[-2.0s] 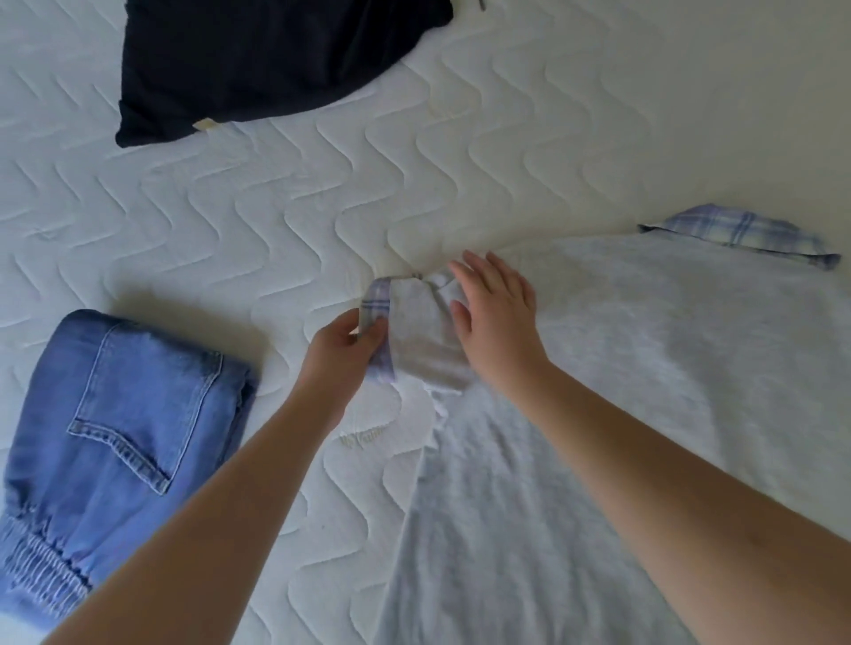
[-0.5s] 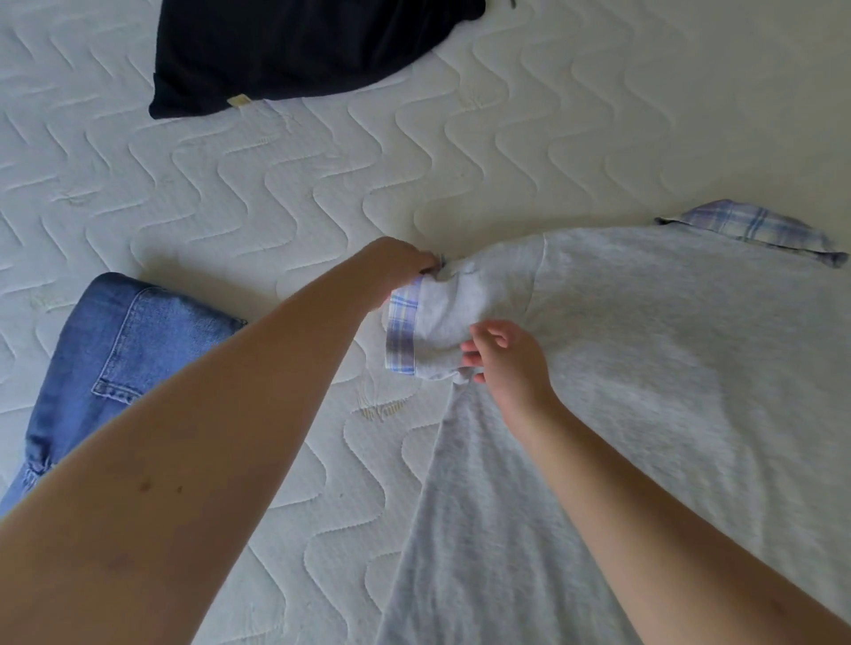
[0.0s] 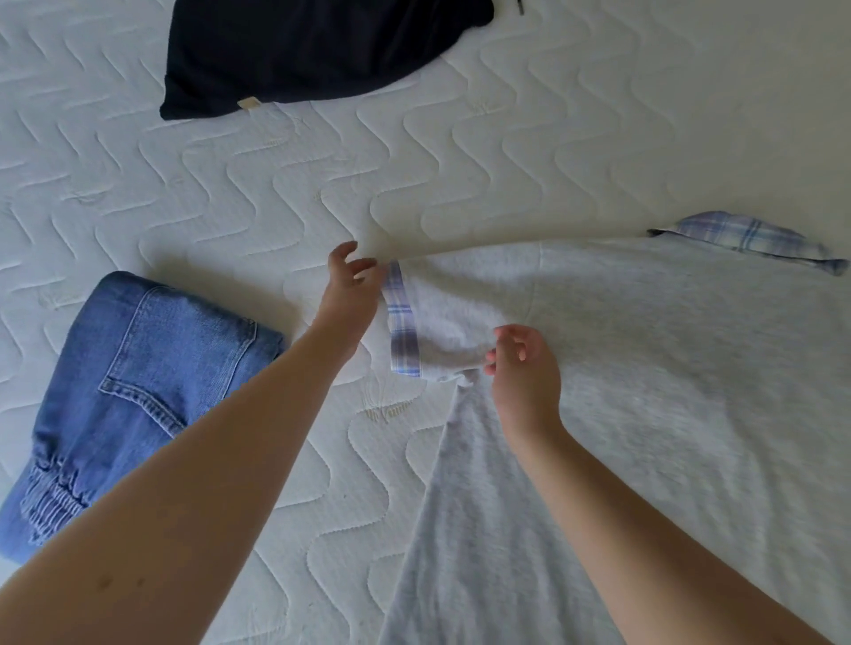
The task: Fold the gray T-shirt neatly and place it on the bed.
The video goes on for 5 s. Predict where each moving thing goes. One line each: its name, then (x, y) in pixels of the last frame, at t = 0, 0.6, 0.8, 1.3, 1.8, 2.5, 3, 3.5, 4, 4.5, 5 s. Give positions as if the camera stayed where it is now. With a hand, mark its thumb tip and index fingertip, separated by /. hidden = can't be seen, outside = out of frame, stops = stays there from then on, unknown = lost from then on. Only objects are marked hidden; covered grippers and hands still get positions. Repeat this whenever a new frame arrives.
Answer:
gray T-shirt with plaid collar and cuffs: (691, 479) (699, 485) (689, 485) (668, 480) (674, 486) (622, 486) (671, 495) (687, 497) (702, 496) (653, 496) (690, 492)
left hand: (382, 263)/(368, 248) (418, 255)/(408, 237) (527, 245)/(520, 225) (577, 242)/(567, 234) (626, 245)/(645, 212) outside (829, 391)/outside (819, 390)/outside stops
right hand: (504, 331)/(494, 328) (545, 306)/(544, 308) (630, 256)/(621, 249) (668, 230)/(688, 243) (771, 253)/(768, 227) outside outside outside outside outside outside

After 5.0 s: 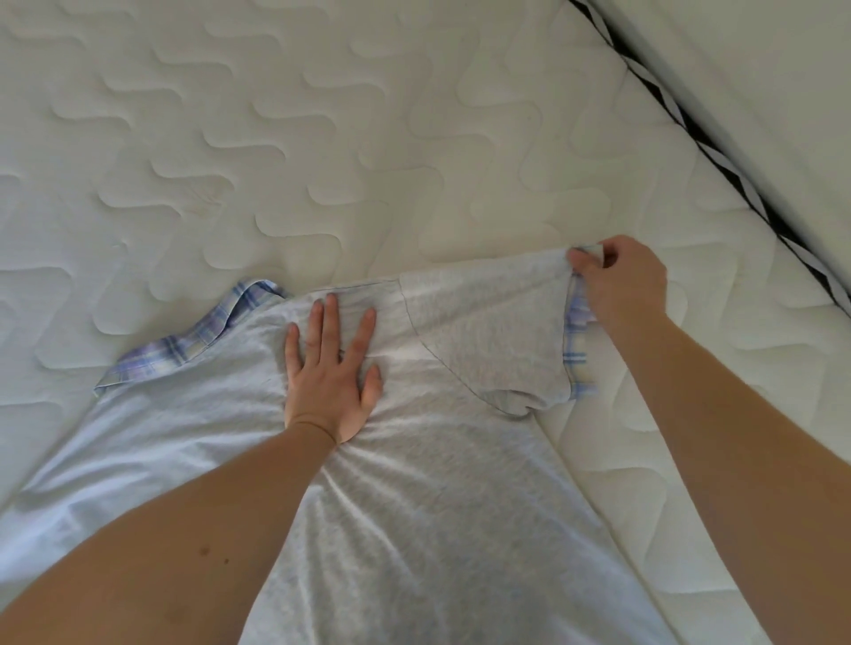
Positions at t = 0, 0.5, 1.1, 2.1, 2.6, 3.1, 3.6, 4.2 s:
gray T-shirt with plaid collar and cuffs: (312, 585) (309, 594) (307, 603) (289, 594) (333, 564) (339, 586) stops
left hand: (372, 361)/(362, 309) (373, 360)/(361, 309) (373, 360)/(361, 308) (377, 359)/(367, 308) (329, 262)/(324, 266) (430, 360)/(429, 312) (476, 394)/(474, 341) (479, 393)/(475, 341)
right hand: (572, 250)/(585, 265) (552, 362)/(574, 394) (569, 391)/(553, 402) (493, 294)/(500, 268) (557, 269)/(558, 269) (473, 400)/(481, 356) (517, 431)/(527, 376) (515, 433)/(521, 376)

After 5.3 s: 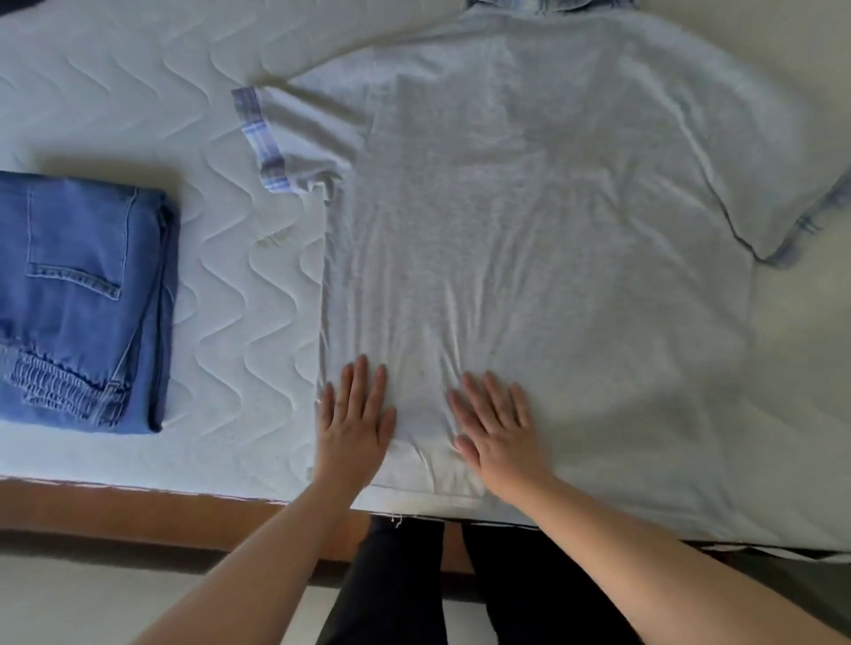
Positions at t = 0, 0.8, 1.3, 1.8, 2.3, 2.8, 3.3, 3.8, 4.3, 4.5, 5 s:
gray T-shirt with plaid collar and cuffs: (539, 273) (537, 291) (516, 272) (516, 246) (560, 246) (564, 244) (568, 247) (583, 233) (585, 227) (591, 223) (585, 260)
left hand: (386, 410)/(374, 371) (310, 465)/(307, 464) (290, 253)/(277, 235) (287, 106)/(281, 135) (514, 78)/(513, 35) (421, 64)/(442, 54) (447, 25)/(430, 39) (428, 34)/(411, 41) (455, 17)/(432, 9) (420, 76)/(405, 81) (388, 319)/(388, 339)
right hand: (460, 437)/(456, 390) (437, 484)/(446, 484) (435, 192)/(437, 177) (441, 85)/(441, 93) (509, 83)/(478, 83) (516, 148)/(512, 143) (552, 117)/(558, 126) (579, 89)/(578, 95) (598, 128)/(610, 128) (504, 219)/(500, 227) (426, 279)/(412, 295)

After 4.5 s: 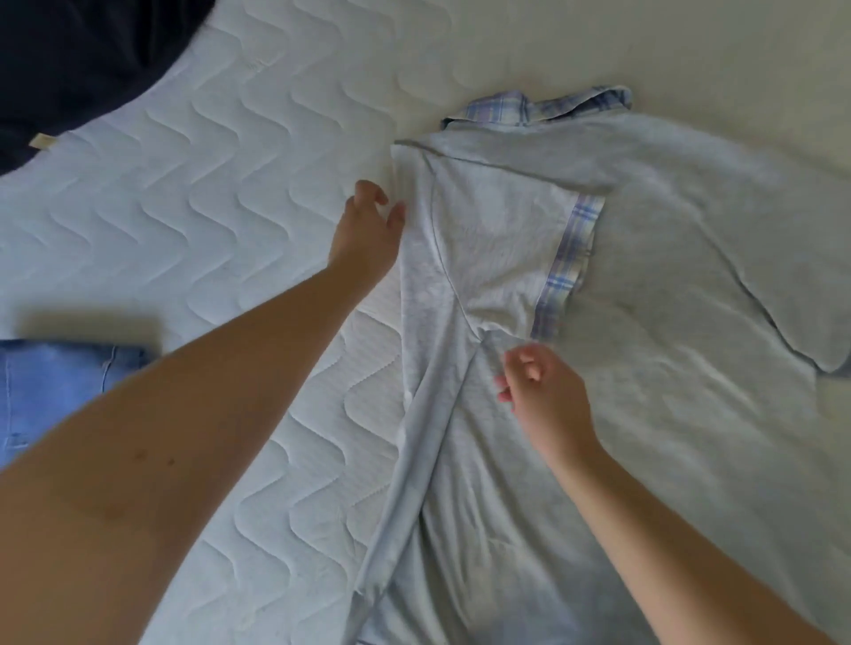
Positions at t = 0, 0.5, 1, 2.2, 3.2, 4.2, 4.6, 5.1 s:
gray T-shirt with plaid collar and cuffs: (612, 359) (610, 405) (614, 420) (602, 425) (610, 397) (598, 379) stops
left hand: (400, 204)/(386, 206) (388, 471)/(392, 482) (413, 595)/(414, 574) outside (414, 380)/(392, 361) (412, 164)/(400, 166) (407, 138)/(395, 141) (434, 360)/(401, 335)
right hand: (509, 354)/(505, 362) (426, 429)/(413, 437) (476, 550)/(484, 527) outside (533, 333)/(536, 338) (557, 215)/(563, 230) (569, 207)/(571, 208) (554, 308)/(564, 319)

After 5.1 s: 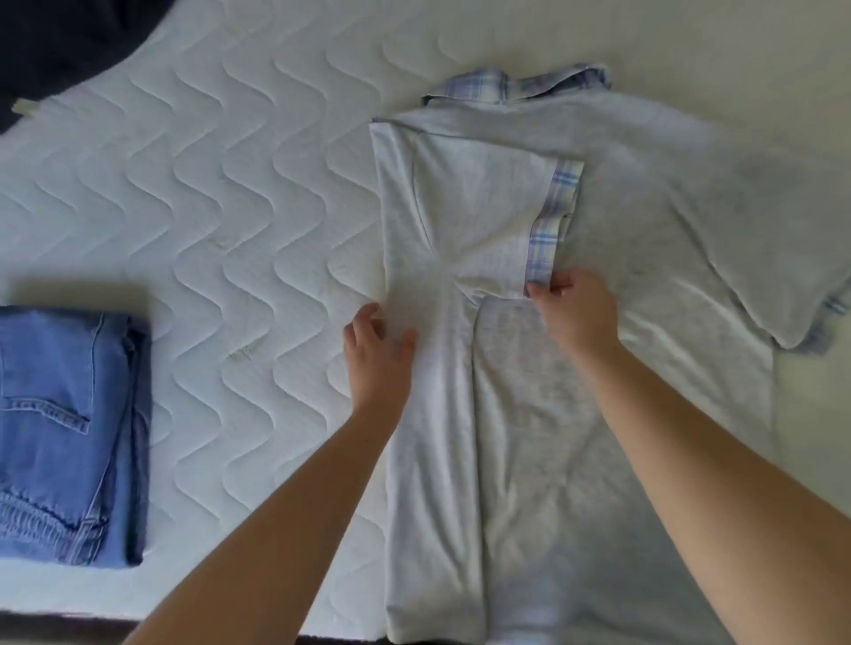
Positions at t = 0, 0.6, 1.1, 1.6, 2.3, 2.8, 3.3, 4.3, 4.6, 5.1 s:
gray T-shirt with plaid collar and cuffs: (572, 346) (578, 370) (571, 395) (573, 400) (588, 395) (588, 395) (605, 377) (655, 377) (601, 372) (579, 364)
left hand: (413, 330)/(382, 306) (402, 471)/(413, 477) outside/(397, 574) (386, 644)/(373, 595) (438, 539)/(444, 499) (565, 387)/(578, 338) (697, 290)/(707, 236) (748, 171)/(732, 204) (654, 184)/(655, 192) (597, 116)/(600, 136)
right hand: (529, 282)/(538, 293) (433, 506)/(440, 505) (466, 585)/(459, 586) (469, 601)/(474, 613) (536, 505)/(533, 512) (673, 367)/(667, 349) (815, 288)/(824, 269) (734, 273)/(737, 210) (663, 328)/(713, 269) (632, 322)/(644, 260)

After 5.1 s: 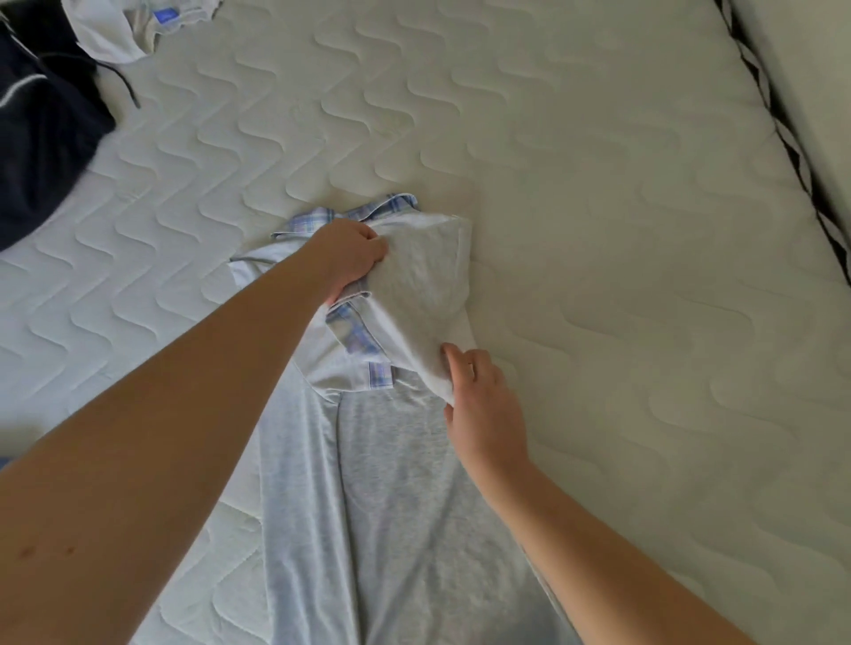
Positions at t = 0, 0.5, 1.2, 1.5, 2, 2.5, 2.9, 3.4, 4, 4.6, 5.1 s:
gray T-shirt with plaid collar and cuffs: (399, 446) (392, 433) (399, 433) (394, 432) (388, 441) (383, 440) (391, 434) (393, 430) (390, 446) (384, 470) (386, 473)
left hand: (381, 241)/(387, 255) (475, 242)/(452, 232) (445, 273)/(443, 245) (427, 250)/(412, 253) (403, 285)/(392, 287) (359, 270)/(360, 272) (439, 243)/(425, 231) (462, 218)/(453, 218) (470, 426)/(458, 455) (462, 473)/(463, 474) outside/(524, 644)
right hand: (452, 397)/(448, 344) (466, 427)/(458, 368) (465, 426)/(474, 421) (448, 427)/(459, 414) (444, 410)/(452, 383) (432, 429)/(439, 383) (453, 442)/(458, 398) (456, 449)/(462, 391) (482, 583)/(493, 551) outside/(494, 616) outside

